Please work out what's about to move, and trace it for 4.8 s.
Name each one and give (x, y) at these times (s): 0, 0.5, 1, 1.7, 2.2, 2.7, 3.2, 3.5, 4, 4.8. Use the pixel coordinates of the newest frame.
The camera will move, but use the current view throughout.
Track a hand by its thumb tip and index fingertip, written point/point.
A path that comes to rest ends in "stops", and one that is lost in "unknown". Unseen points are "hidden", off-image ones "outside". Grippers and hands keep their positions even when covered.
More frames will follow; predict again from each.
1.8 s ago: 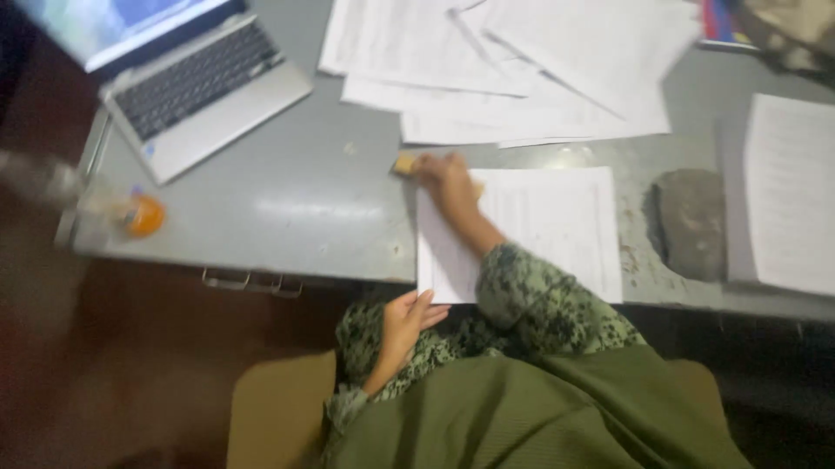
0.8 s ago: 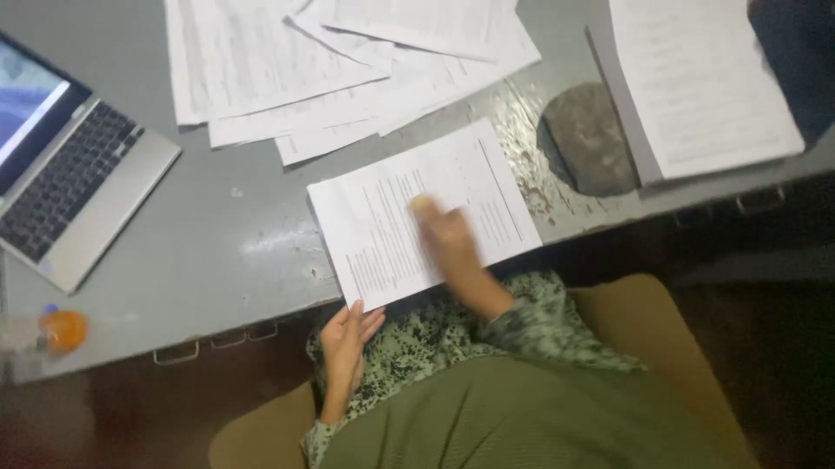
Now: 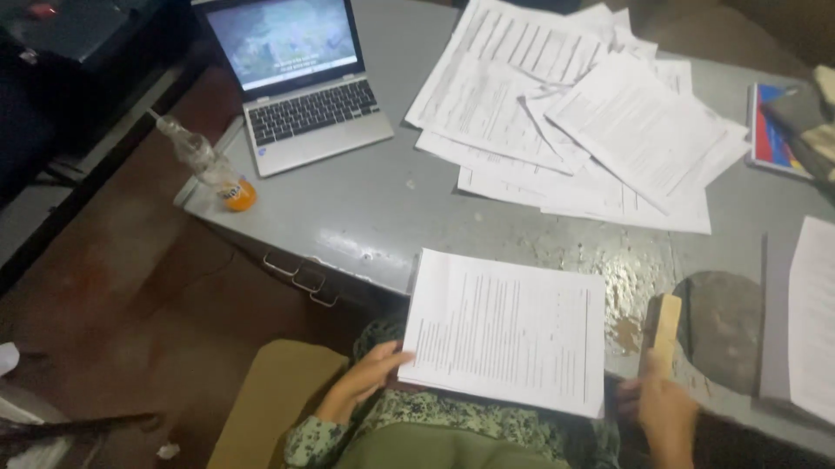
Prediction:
small wooden block: (667, 334) (665, 343) (665, 343) (665, 343) (665, 343) (665, 343) (665, 343) (665, 343) (669, 327) (749, 307)
thick bundle of folded printed sheets: (505, 330) (502, 339) (553, 332) (683, 405) outside outside outside outside stops
left hand: (415, 355)/(422, 349) (420, 327)/(424, 309) (442, 293)/(447, 289) (517, 303)/(525, 305) (526, 270)/(537, 280) (546, 279)/(554, 289) (547, 281)/(555, 292) (548, 282)/(556, 293) (545, 289)/(552, 297) (551, 286)/(556, 295)
right hand: (652, 350)/(628, 390) (570, 388)/(570, 366) (605, 356)/(626, 313) (718, 456)/(725, 439) outside outside outside outside (648, 368)/(662, 347) (639, 299)/(652, 274)

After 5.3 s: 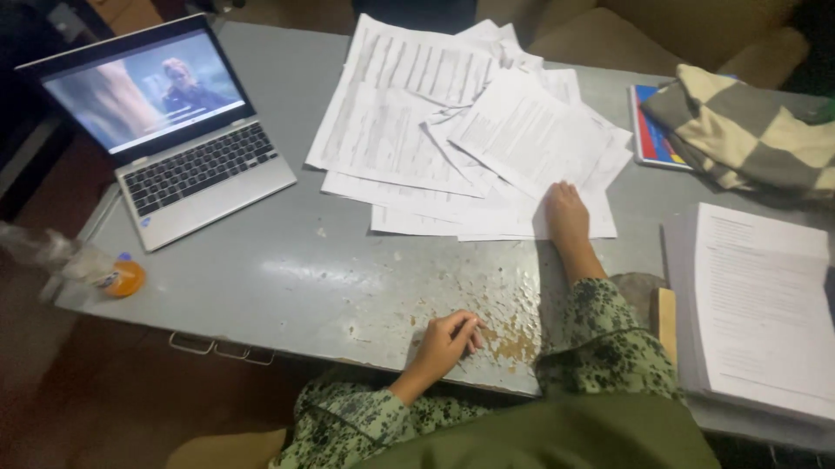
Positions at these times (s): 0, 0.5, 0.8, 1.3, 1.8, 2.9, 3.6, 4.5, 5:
creased printed sheets with bent corners: (532, 137) (529, 143) (532, 139) (533, 143) (532, 149) (461, 302) (455, 300) (442, 381) (462, 318)
left hand: (475, 322)/(484, 329) (477, 316)/(486, 324) (479, 313)/(489, 320) (478, 316)/(488, 324) (479, 315)/(489, 323) (391, 352)/(394, 342) (383, 329)/(364, 298) (354, 317)/(350, 323) (337, 283)/(372, 251)
right hand: (537, 200)/(551, 185) (532, 208)/(544, 181) (530, 197)/(541, 199) (505, 193)/(526, 165) (494, 187)/(529, 163) (449, 351)/(445, 326) (504, 362)/(544, 334) (531, 444)/(524, 426) outside/(560, 460)

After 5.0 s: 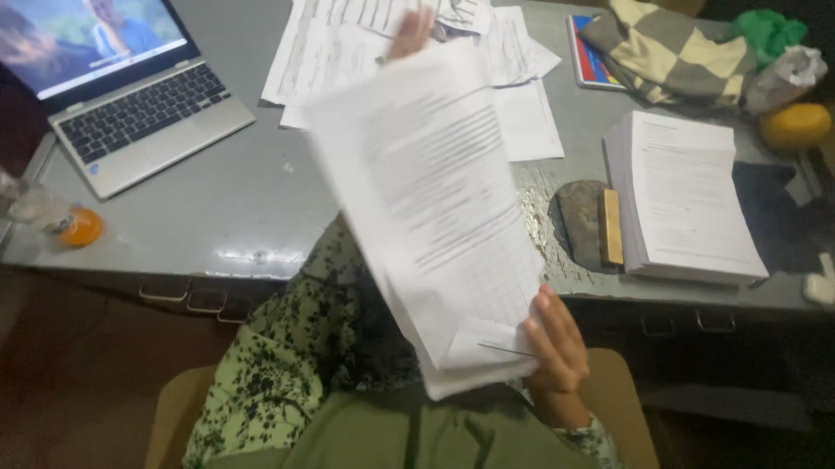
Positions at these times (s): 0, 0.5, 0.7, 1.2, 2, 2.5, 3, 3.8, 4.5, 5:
creased printed sheets with bent corners: (431, 215) (426, 234) (423, 234) (427, 226) (422, 228) (414, 222) (416, 216) (415, 215) stops
left hand: (307, 200)/(339, 166) (321, 269)/(315, 259) (324, 286)/(307, 265) (328, 281)/(300, 245) (306, 275)/(301, 273) (296, 272)/(303, 270) (338, 294)/(319, 286) (318, 287)/(313, 287) (310, 281)/(306, 281) (305, 285)/(302, 287)
right hand: (521, 342)/(525, 321) (371, 318)/(362, 280) (399, 305)/(397, 263) (442, 287)/(435, 267) (371, 306)/(365, 281) (366, 300)/(348, 295) (363, 302)/(343, 293) (499, 285)/(481, 272) (517, 279)/(519, 283) (508, 310)/(502, 284)

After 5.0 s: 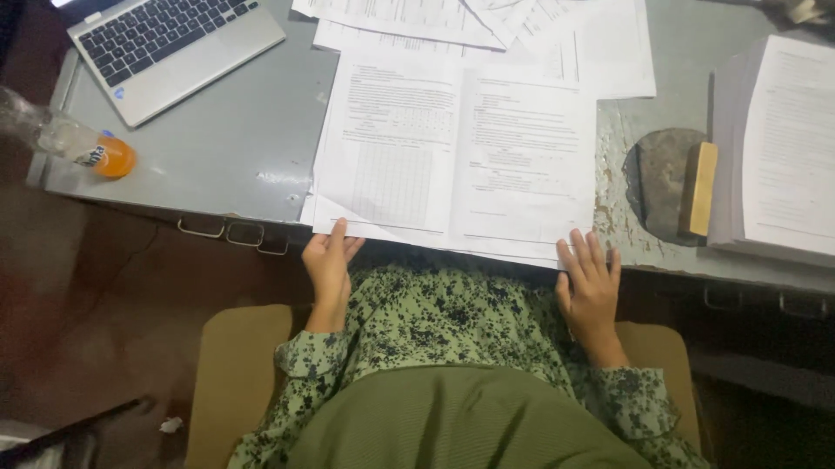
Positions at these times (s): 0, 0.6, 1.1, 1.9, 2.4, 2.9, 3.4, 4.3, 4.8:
creased printed sheets with bent corners: (457, 154) (453, 154) (451, 154) (449, 156) (446, 152) (448, 145) (453, 135) (460, 86) (466, 71)
left hand: (341, 227)/(338, 228) (338, 222)/(337, 226) (335, 223)/(333, 227) (332, 220)/(335, 226) (446, 268)/(448, 261) (435, 263)/(447, 251) (450, 263)/(449, 237) (484, 175)/(475, 131) (489, 163)/(483, 120)
right hand: (559, 271)/(556, 243) (487, 253)/(494, 221) (485, 252)/(480, 228) (483, 247)/(468, 226) (483, 223)/(474, 218) (477, 220)/(467, 216) (490, 182)/(479, 179) outside unknown

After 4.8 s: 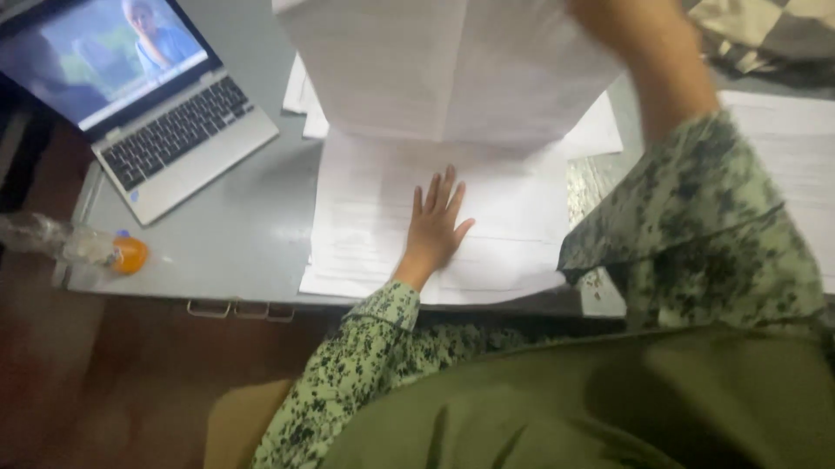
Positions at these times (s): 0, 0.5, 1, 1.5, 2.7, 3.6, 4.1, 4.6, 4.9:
creased printed sheets with bent corners: (444, 143) (451, 139) (460, 196) (451, 200) (463, 206) stops
left hand: (474, 222)/(463, 184) (470, 206)/(469, 170) (452, 255)/(444, 227) (455, 330)/(450, 297) (454, 330)/(458, 304) (454, 334)/(459, 304) stops

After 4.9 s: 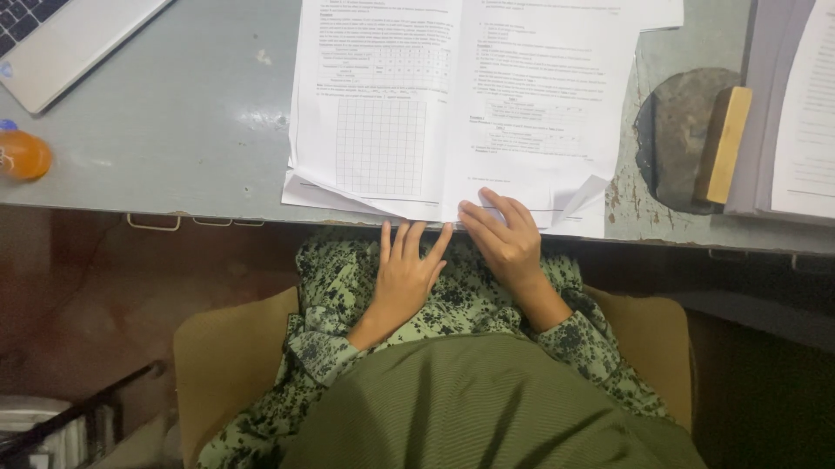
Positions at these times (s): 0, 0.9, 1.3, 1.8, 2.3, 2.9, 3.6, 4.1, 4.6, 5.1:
creased printed sheets with bent corners: (451, 98) (454, 97) (460, 101) (455, 110) (456, 108) (440, 117) (412, 136) (417, 140) (417, 135) (404, 128)
left hand: (442, 258)/(450, 226) (435, 254)/(448, 225) (427, 258)/(432, 252) (440, 225)/(442, 234) (431, 225)/(434, 229) (386, 209)/(382, 206) (306, 147)/(304, 144) (309, 146)/(302, 141) (307, 146)/(302, 144) (302, 139)/(299, 137)
right hand: (464, 219)/(460, 219) (459, 228)/(456, 218) (468, 229)/(456, 222) (455, 239)/(445, 230) (447, 239)/(439, 232) (419, 256)/(405, 240) (379, 205)/(360, 160) (377, 204)/(364, 157) (371, 202)/(364, 154) (348, 271)/(335, 215)

